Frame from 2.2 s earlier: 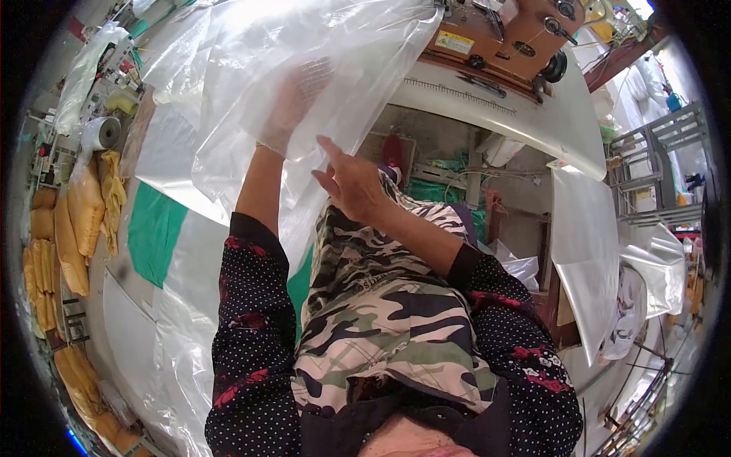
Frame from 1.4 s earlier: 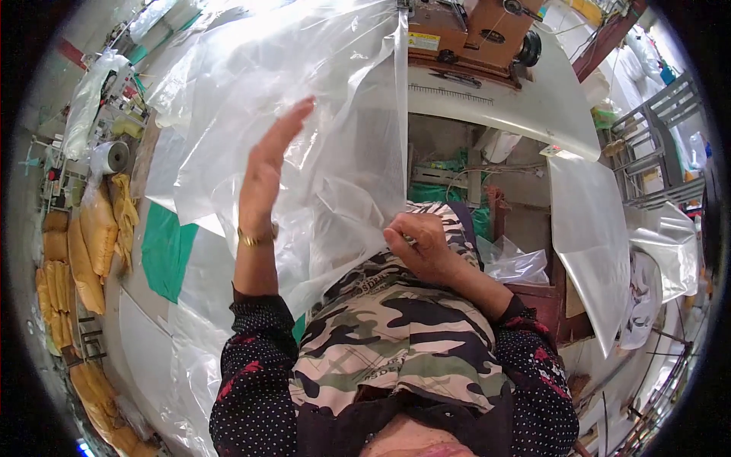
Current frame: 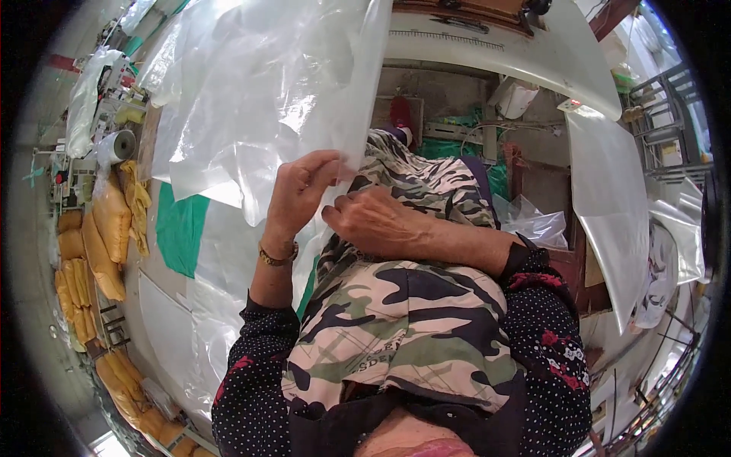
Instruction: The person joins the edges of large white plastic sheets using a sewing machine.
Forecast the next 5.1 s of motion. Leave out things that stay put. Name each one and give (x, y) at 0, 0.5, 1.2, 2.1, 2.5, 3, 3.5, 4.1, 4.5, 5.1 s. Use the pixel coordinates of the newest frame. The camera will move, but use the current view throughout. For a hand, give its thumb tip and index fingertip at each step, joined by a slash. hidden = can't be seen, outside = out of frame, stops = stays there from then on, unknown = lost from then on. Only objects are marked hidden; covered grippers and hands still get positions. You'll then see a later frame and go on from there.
large translucent white plastic sheet: (268, 109) (277, 68) (268, 97) (277, 114) (268, 102) (265, 80) (281, 66) (282, 51) (276, 48) (278, 36)
left hand: (338, 168)/(342, 160) (253, 143)/(256, 135) (350, 166)/(351, 162) (368, 165)/(357, 149) (341, 174)/(340, 145) (344, 164)/(346, 149) (372, 169)/(379, 149) (379, 109)/(387, 88) (382, 46)/(379, 35) (378, 31)/(380, 15)
right hand: (342, 221)/(339, 214) (332, 86)/(353, 75) (367, 123)/(363, 112) (375, 154)/(366, 151) (363, 126)/(355, 120) (367, 81)/(375, 71) (380, 23)/(405, 2) outside outside outside

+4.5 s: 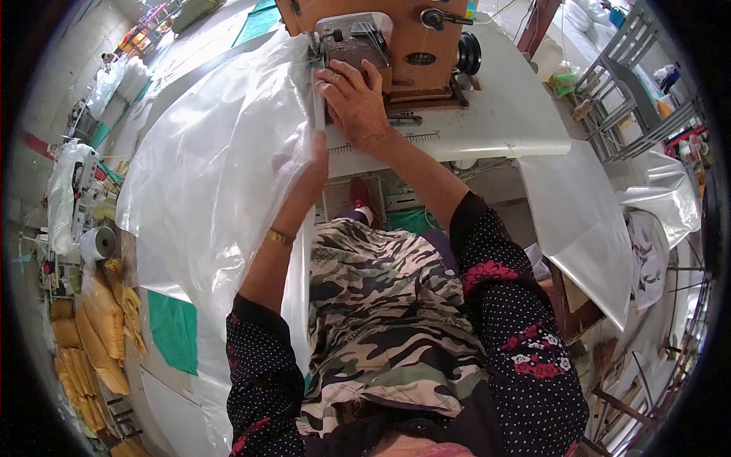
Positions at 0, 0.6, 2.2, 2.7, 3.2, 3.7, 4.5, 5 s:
large translucent white plastic sheet: (223, 183) (220, 181) (203, 174) (227, 178) (229, 168) (235, 173) (228, 180) (232, 189)
left hand: (320, 155)/(315, 143) (311, 151)/(310, 130) (304, 96)/(302, 88) (89, 234)/(87, 205) (233, 114)/(220, 97) (229, 133)/(219, 136) (231, 129)/(222, 134) (234, 129)/(224, 132)
right hand: (329, 102)/(320, 87) (320, 99)/(310, 80) (313, 102)/(305, 76) (316, 107)/(308, 81) (314, 107)/(302, 84) (302, 86)/(292, 64) outside outside

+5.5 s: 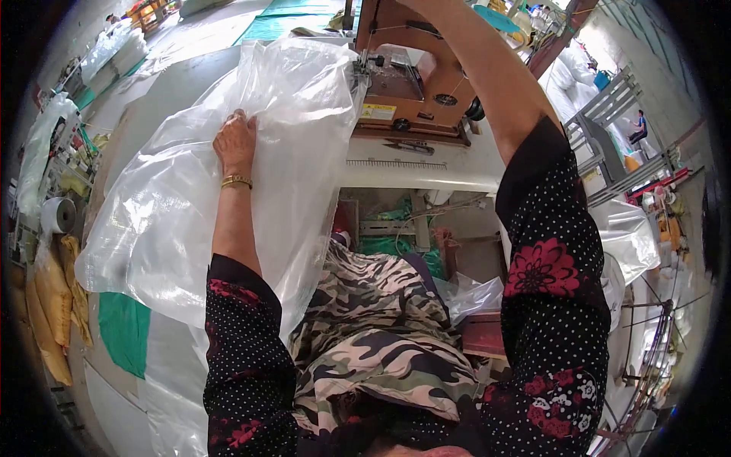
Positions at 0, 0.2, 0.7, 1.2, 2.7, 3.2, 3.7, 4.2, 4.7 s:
large translucent white plastic sheet: (228, 189) (227, 189) (235, 177) (222, 162) (234, 193) (233, 222) (224, 225) (286, 253) (250, 207)
left hand: (252, 118)/(240, 120) (250, 119)/(238, 120) (229, 110)/(216, 109) (338, 53)/(336, 45) (267, 255)/(264, 225) (195, 221)/(172, 199) (236, 224)/(227, 202) (315, 234)/(298, 229) (120, 156)/(79, 170)
right hand: outside outside (368, 119)/(369, 109) (363, 158)/(370, 158) (329, 212)/(322, 198) (301, 182)/(292, 152) (305, 290)/(304, 289) (436, 339)/(449, 320) (403, 320)/(406, 312)

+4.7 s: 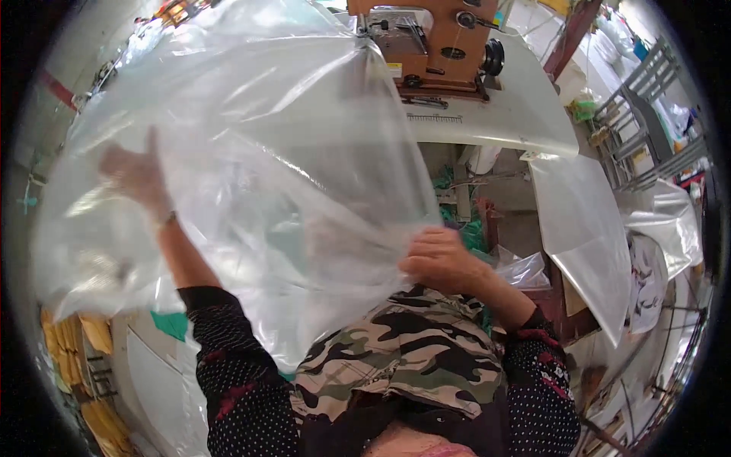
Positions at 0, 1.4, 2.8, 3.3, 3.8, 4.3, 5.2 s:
large translucent white plastic sheet: (251, 171) (225, 183) (228, 183) (208, 168) (222, 173) (220, 176) (228, 180)
left hand: (145, 149)/(110, 165) (267, 124)/(270, 127) (306, 160)/(302, 168) (281, 149)/(287, 141) (312, 175)/(310, 172) (314, 186)/(318, 177) (324, 183)/(323, 178)
right hand: (403, 276)/(405, 268) (372, 196)/(376, 184) (331, 182)/(341, 163) (233, 171)/(226, 162) (268, 226)/(256, 222) (337, 126)/(331, 117) (353, 112)/(339, 105)

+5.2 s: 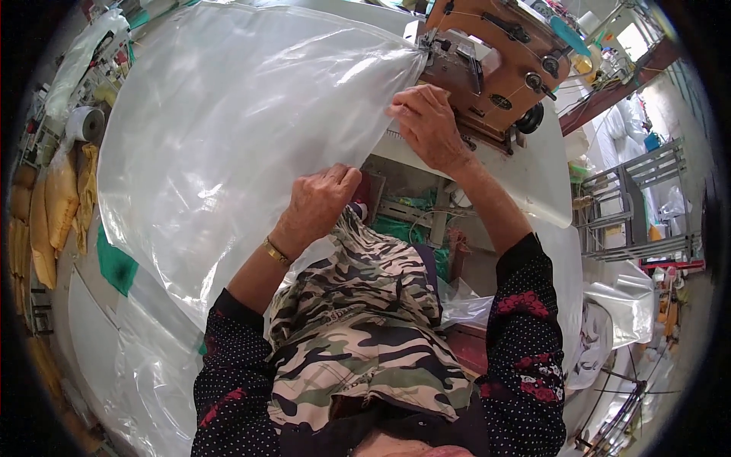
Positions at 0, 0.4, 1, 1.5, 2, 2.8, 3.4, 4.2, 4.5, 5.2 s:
large translucent white plastic sheet: (246, 143) (237, 146) (237, 149) (236, 139) (235, 138) (248, 136) (248, 136) (248, 132) stops
left hand: (347, 185)/(349, 181) (348, 186)/(349, 179) (349, 181)/(346, 175) (344, 177)/(344, 171) (345, 174)/(345, 169) (350, 189)/(359, 152) (351, 173)/(360, 162) (343, 156)/(348, 148) (337, 160)/(351, 137) (372, 156)/(378, 139)
right hand: (402, 124)/(394, 112) (389, 146)/(380, 134) (384, 140)/(384, 127) (413, 100)/(402, 90) (419, 73)/(411, 65) (414, 69)/(412, 66) (392, 130)/(387, 122) (413, 84)/(410, 77) (418, 79)/(409, 71) (414, 75)/(415, 72)

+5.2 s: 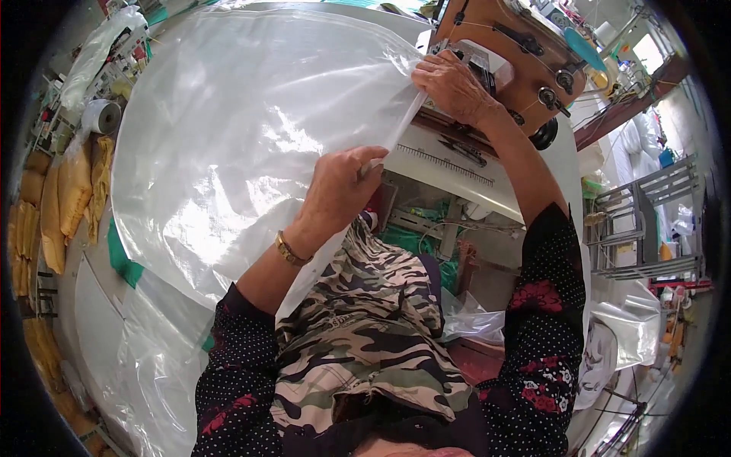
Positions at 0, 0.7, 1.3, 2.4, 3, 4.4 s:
large translucent white plastic sheet: (251, 137) (258, 156) (253, 150) (274, 134) (266, 144) (254, 185)
left hand: (375, 170)/(382, 153) (384, 189)/(393, 172) (381, 189)/(390, 173) (391, 165)/(400, 153) (391, 141)/(382, 115) (299, 256)/(293, 239)
right hand: (422, 85)/(424, 83) (430, 92)/(438, 74) (431, 70)/(434, 52) (428, 148)/(433, 122) (424, 142)/(428, 126) (307, 267)/(312, 251)

